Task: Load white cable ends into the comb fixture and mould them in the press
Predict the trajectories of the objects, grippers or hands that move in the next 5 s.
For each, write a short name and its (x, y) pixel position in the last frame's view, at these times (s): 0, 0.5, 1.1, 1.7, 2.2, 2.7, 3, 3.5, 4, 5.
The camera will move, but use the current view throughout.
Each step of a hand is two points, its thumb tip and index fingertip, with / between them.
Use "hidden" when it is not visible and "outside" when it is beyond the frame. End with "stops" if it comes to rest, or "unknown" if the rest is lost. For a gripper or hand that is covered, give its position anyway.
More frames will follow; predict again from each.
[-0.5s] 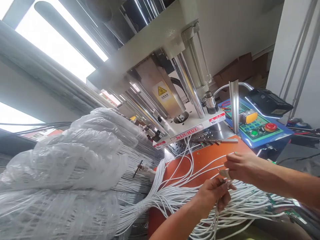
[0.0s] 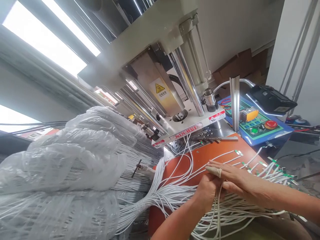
metal comb fixture bar: (220, 139) (220, 139) (213, 141) (216, 152) (216, 153) (216, 152) (215, 152) (216, 153) stops
bunch of white cables: (219, 188) (218, 186) (198, 168) (215, 175) (218, 174) (212, 173) (209, 173) (202, 172) (213, 173) (210, 168)
left hand: (224, 172)/(231, 180) (223, 172)/(221, 173) (206, 162)/(207, 163) (219, 170)/(225, 170) (221, 170)/(228, 168) (223, 169)/(224, 165) (209, 162)/(214, 162) (202, 162)/(203, 162) (216, 166)/(218, 164) (205, 154)/(204, 152)
right hand: (225, 182)/(210, 165) (217, 178)/(203, 161) (226, 145)/(223, 145) (228, 164)/(217, 155) (227, 166)/(218, 155) (222, 169)/(218, 156) stops

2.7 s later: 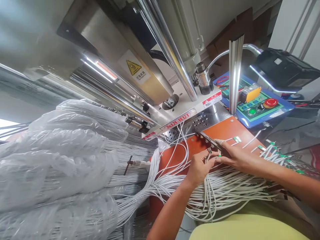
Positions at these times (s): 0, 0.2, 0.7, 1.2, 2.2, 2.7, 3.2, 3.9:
bunch of white cables: (208, 163) (204, 164) (197, 163) (209, 163) (205, 158) (207, 158) (207, 157) (210, 160)
left hand: (219, 159)/(220, 155) (204, 153)/(209, 151) (197, 153)/(197, 153) (211, 155)/(214, 152) (199, 144)/(199, 141) (206, 147)/(209, 146) (207, 144)/(209, 142) (210, 157)/(212, 157)

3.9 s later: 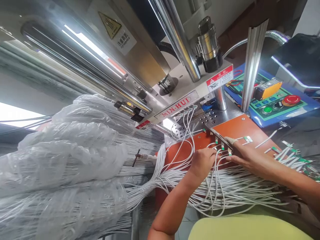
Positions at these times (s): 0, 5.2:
metal comb fixture bar: (222, 139) (223, 166)
bunch of white cables: (188, 122) (181, 137)
left hand: (217, 156)/(219, 156) (192, 132)/(198, 131)
right hand: (227, 157)/(222, 142) (204, 115)/(204, 115)

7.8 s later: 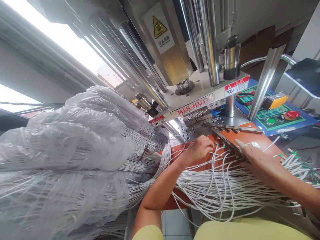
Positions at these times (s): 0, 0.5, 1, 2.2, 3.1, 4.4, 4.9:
metal comb fixture bar: (229, 143) (229, 143) (229, 142) (232, 140) (233, 140) (202, 114) hidden
bunch of white cables: (219, 155) (221, 155) (220, 154) (219, 154) (220, 155) (204, 132) (198, 126)
left hand: (212, 147)/(214, 149) (195, 144)/(199, 138) (213, 137)/(214, 140) (215, 143)/(218, 145) (215, 142)/(218, 143) (194, 122)/(193, 116) (189, 118)/(187, 116)
right hand: (242, 160)/(236, 143) (239, 159)/(234, 145) (241, 158)/(237, 143) (240, 158)/(233, 148) (241, 157)/(234, 149) (212, 118)/(209, 114) unknown

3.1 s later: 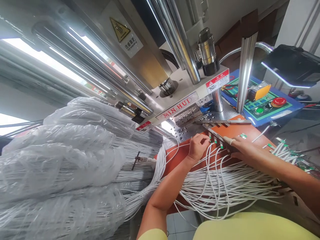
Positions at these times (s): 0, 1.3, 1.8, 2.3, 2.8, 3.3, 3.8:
metal comb fixture bar: (221, 139) (192, 115) hidden hidden hidden hidden hidden
bunch of white cables: (214, 152) (196, 131) (190, 125) (190, 126) (192, 129) (191, 129) (191, 126)
left hand: (207, 140)/(210, 141) (184, 122)/(183, 116) (179, 119)/(177, 116) (179, 121)/(178, 119) (176, 129)/(180, 123) (185, 125)/(182, 119) (185, 122)/(187, 116)
right hand: (233, 153)/(226, 145) (202, 115)/(198, 112) unknown

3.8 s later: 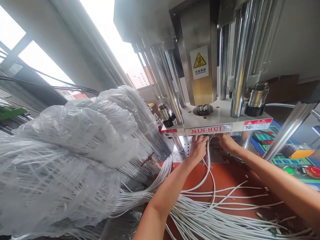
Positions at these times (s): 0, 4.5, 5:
bunch of white cables: (208, 150) (202, 157) (202, 157)

